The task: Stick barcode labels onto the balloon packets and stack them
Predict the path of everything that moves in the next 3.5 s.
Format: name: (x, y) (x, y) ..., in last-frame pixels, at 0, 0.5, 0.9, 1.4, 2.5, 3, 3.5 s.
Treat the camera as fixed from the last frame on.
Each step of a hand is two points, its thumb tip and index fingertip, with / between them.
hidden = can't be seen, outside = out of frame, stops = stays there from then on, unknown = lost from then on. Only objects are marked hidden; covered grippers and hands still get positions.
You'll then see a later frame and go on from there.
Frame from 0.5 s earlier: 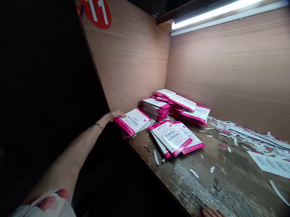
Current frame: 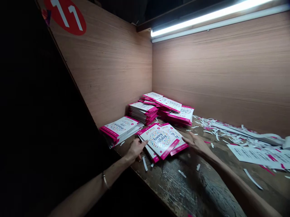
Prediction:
bundle of pink and white balloon packets: (160, 139) (156, 136) (159, 133) (199, 156) (182, 154) (189, 152) (188, 156)
left hand: (148, 139)/(144, 143) (155, 140)/(152, 138) (159, 142)/(152, 136) (201, 171)/(195, 160) (173, 154)/(171, 153) (182, 153)/(172, 145) unknown
right hand: (183, 140)/(185, 135) (166, 138)/(167, 136) (172, 141)/(173, 132) (220, 184)/(217, 162) (221, 160)/(213, 155) (224, 160)/(216, 155) (231, 163)/(223, 161)

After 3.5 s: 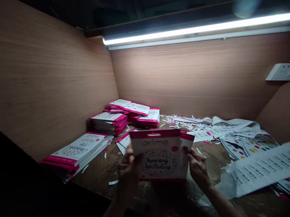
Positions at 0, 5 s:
right hand: (185, 152)/(181, 152) (199, 90)/(197, 90)

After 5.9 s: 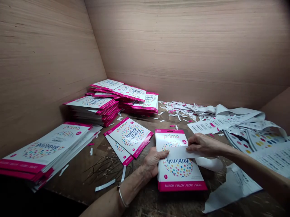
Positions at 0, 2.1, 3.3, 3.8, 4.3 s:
bundle of pink and white balloon packets: (177, 160) (173, 167) (192, 167) (173, 171) (173, 176)
white paper band: (199, 159) (210, 183) (194, 171) (176, 171) (176, 176)
left hand: (172, 153)/(173, 146) (178, 181)/(176, 163) unknown
right hand: (188, 149)/(195, 152) (210, 162)/(195, 168) (213, 174)/(208, 174) (185, 174)/(190, 183) (181, 194)/(173, 177)

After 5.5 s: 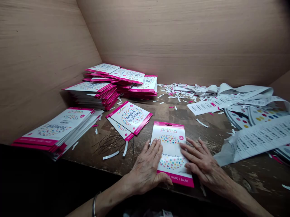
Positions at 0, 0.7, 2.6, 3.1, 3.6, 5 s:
small barcode label: hidden hidden outside outside (228, 162) (172, 151)
left hand: (172, 186)/(164, 147) (172, 198)/(164, 147) unknown
right hand: (186, 164)/(178, 149) (186, 167)/(177, 152) outside outside (219, 159)/(227, 174) (176, 147)/(182, 151)

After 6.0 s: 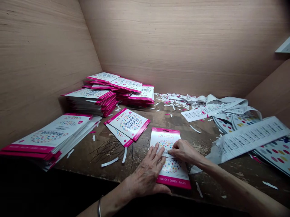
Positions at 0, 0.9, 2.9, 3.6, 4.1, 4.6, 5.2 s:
bundle of pink and white balloon packets: (169, 157) (169, 157) (143, 177) (39, 140) (111, 113) stops
small barcode label: (168, 154) (169, 152) (148, 156) hidden hidden hidden hidden
long strip of barcode labels: (248, 139) (248, 139) (248, 139) (248, 139) (248, 139) (241, 138) (261, 123)
left hand: (171, 198)/(168, 158) (173, 198)/(167, 157) (146, 185)/(146, 167) outside/(26, 143) (161, 146)/(165, 139) (218, 146)/(217, 144) (235, 139)/(247, 144)
right hand: (172, 152)/(178, 156) (172, 152)/(176, 149) (162, 154)/(165, 137) (182, 158)/(178, 154) (242, 156)/(236, 148) (248, 164)/(240, 159) (246, 135)/(238, 137)

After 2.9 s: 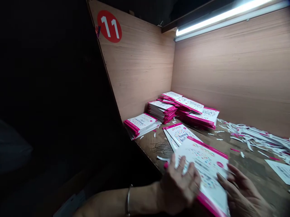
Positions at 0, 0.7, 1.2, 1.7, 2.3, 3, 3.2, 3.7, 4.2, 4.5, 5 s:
bundle of pink and white balloon packets: (202, 175) (142, 119) (191, 117) (191, 117) (191, 117) (191, 117) (191, 117) (191, 117) (191, 117) (191, 117) hidden
left hand: (196, 189)/(200, 176) (128, 120)/(134, 118) (222, 169)/(228, 166) outside outside unknown
right hand: (222, 177)/(229, 166) (255, 206)/(247, 199) outside unknown

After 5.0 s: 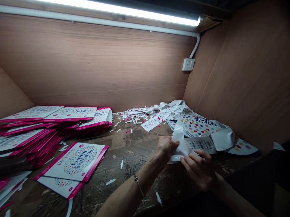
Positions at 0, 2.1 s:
long strip of barcode labels: (188, 147) (180, 138)
left hand: (182, 142)/(175, 144) (176, 129)/(172, 130)
right hand: (191, 168)/(180, 163) (182, 136)/(181, 129)

